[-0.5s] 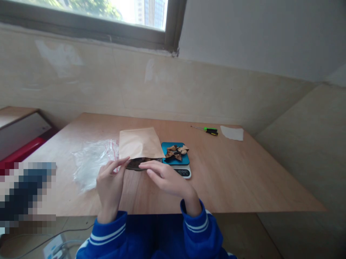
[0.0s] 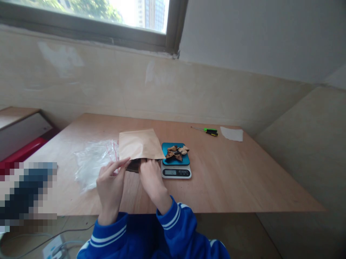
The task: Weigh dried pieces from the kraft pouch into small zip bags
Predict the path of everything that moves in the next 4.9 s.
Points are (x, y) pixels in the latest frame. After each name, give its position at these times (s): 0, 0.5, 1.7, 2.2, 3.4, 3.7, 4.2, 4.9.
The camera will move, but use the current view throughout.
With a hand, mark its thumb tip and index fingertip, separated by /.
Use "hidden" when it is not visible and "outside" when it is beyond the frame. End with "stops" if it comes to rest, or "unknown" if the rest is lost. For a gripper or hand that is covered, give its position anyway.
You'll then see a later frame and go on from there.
tan dried chunk: hidden hidden (173, 165) (136, 158) hidden hidden hidden hidden
tan dried slice with dark edge: hidden hidden hidden hidden hidden hidden (169, 155) (185, 157)
left hand: (128, 163)/(129, 159) (130, 164)/(130, 160) (126, 161)/(126, 158) (124, 154)/(124, 150) (127, 157)/(126, 154) (125, 157)/(125, 154) (124, 158)/(124, 154) (125, 160)/(125, 156)
right hand: (143, 165)/(141, 159) (142, 164)/(138, 159) (177, 164)/(178, 156) (144, 163)/(130, 160) unknown

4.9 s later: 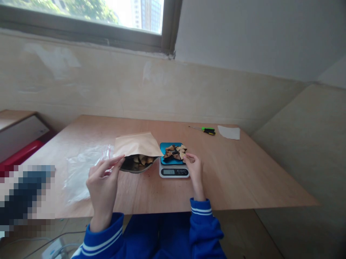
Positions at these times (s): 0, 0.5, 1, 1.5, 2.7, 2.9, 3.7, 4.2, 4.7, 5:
kraft paper pouch: (137, 148) (140, 145) stops
small clear zip bag: hidden hidden hidden (101, 169) (154, 147) (152, 147) (155, 153) (155, 159) (152, 164) (153, 167)
left hand: (123, 160)/(123, 157) (127, 159)/(128, 156) (129, 161)/(131, 159) (112, 173)/(108, 169) (161, 173)/(165, 155) (159, 171)/(162, 158) (154, 172)/(160, 165) (138, 166)/(139, 168) (139, 163)/(140, 166) (141, 163)/(143, 166)
right hand: (184, 155)/(185, 155) (188, 155)/(188, 155) (199, 162)/(194, 162) (197, 161)/(193, 162) (167, 161)/(158, 156) (163, 163)/(154, 157) (161, 166)/(161, 169) (175, 159)/(176, 167) (186, 165)/(183, 159) (190, 159)/(189, 157)

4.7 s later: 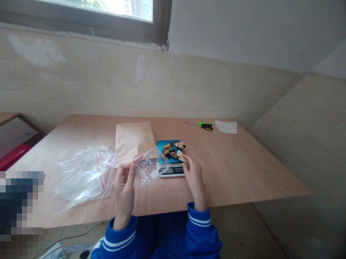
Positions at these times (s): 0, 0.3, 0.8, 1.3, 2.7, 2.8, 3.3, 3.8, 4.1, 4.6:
small clear zip bag: (149, 165) (150, 168) (160, 176) (160, 181) (155, 179) (155, 179) (156, 181) (155, 184) (153, 181) (153, 176)
pale dried piece: (180, 145) (180, 145) (180, 145) (180, 145) (175, 153) (170, 156) hidden hidden hidden hidden
tan dried slice with dark edge: (182, 156) (186, 154) (172, 164) (156, 174) (153, 177) (153, 177) hidden hidden hidden hidden
bunch of brown dried pieces: hidden hidden hidden hidden hidden hidden (174, 155) (173, 155) (179, 149) hidden
left hand: (134, 166)/(136, 168) (136, 166)/(139, 167) (145, 167)/(149, 169) (143, 170)/(146, 172) (138, 166)/(144, 166) (139, 165)/(145, 166) (138, 168)/(143, 168) (137, 170)/(143, 169) (136, 168)/(142, 168) (140, 165)/(143, 164)
right hand: (184, 163)/(181, 156) (188, 157)/(187, 155) (177, 163)/(173, 159) (186, 165)/(176, 161) (181, 153)/(175, 144) (178, 157)/(173, 147) (175, 150)/(172, 144) (172, 156)/(167, 152) (174, 150)/(177, 141) (171, 149)/(165, 145)

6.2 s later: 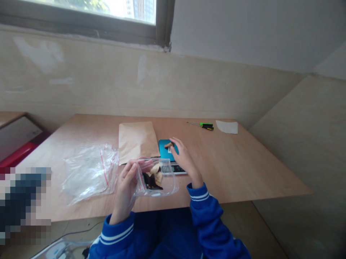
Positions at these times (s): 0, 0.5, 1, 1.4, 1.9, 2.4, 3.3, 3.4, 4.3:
small clear zip bag: (155, 178) (153, 178) (153, 175) (155, 176) (153, 180) (165, 168) (160, 170) stops
brown dried piece: (169, 145) (170, 148) (162, 155) (158, 174) hidden hidden hidden hidden hidden
left hand: (137, 163)/(143, 161) (136, 163)/(141, 161) (137, 160)/(142, 160) (137, 162)/(142, 160) (143, 164)/(152, 162) (142, 166)/(150, 160) (134, 161)/(135, 165) (135, 161)/(136, 165) (143, 163)/(144, 165)
right hand: (172, 147)/(167, 140) (170, 149)/(166, 148) (168, 151)/(163, 145) (174, 157)/(166, 151) (166, 168)/(165, 164) (185, 153)/(184, 154) (183, 157)/(180, 158) (183, 156)/(179, 159) (174, 160)/(177, 149)

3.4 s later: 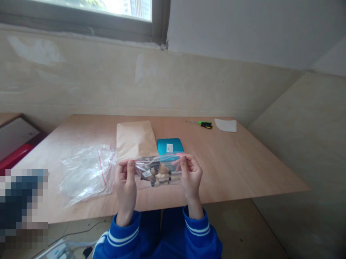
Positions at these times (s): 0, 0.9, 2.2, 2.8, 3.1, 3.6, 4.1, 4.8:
small clear zip bag: (158, 170) (157, 171) (159, 177) (156, 166) (157, 168) (149, 169) (151, 172) (152, 176)
left hand: (133, 161)/(134, 165) (140, 163)/(142, 165) (155, 170)/(156, 169) (150, 161)/(150, 158) (157, 162)/(156, 159) (149, 163)/(149, 162) (148, 164)/(148, 160) (151, 166)/(147, 166)
right hand: (182, 156)/(178, 158) (172, 160)/(176, 148) (160, 164)/(160, 169) (156, 157)/(156, 158) (162, 156)/(160, 160) (154, 158)/(152, 161) (157, 160)/(152, 163) (156, 162)/(153, 166)

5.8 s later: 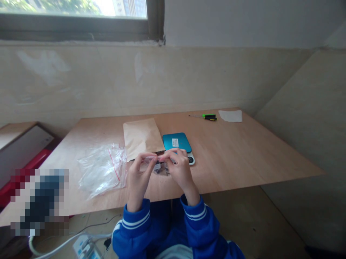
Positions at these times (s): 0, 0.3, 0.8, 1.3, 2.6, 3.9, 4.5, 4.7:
small clear zip bag: (158, 167) (156, 166) (159, 165) (159, 165) (155, 167) (158, 164) (203, 146) (211, 152)
left hand: (156, 159)/(154, 157) (149, 158)/(148, 157) (155, 157)/(153, 155) (159, 159)/(157, 157) (142, 158)/(145, 158) (135, 155)/(138, 154) (145, 158)/(146, 158) (143, 161)/(144, 158)
right hand: (162, 155)/(159, 160) (162, 157)/(160, 160) (165, 156)/(164, 160) (164, 154)/(163, 158) (166, 157)/(164, 162) (172, 169)/(170, 157) (216, 147)/(217, 148) (224, 150)/(224, 153)

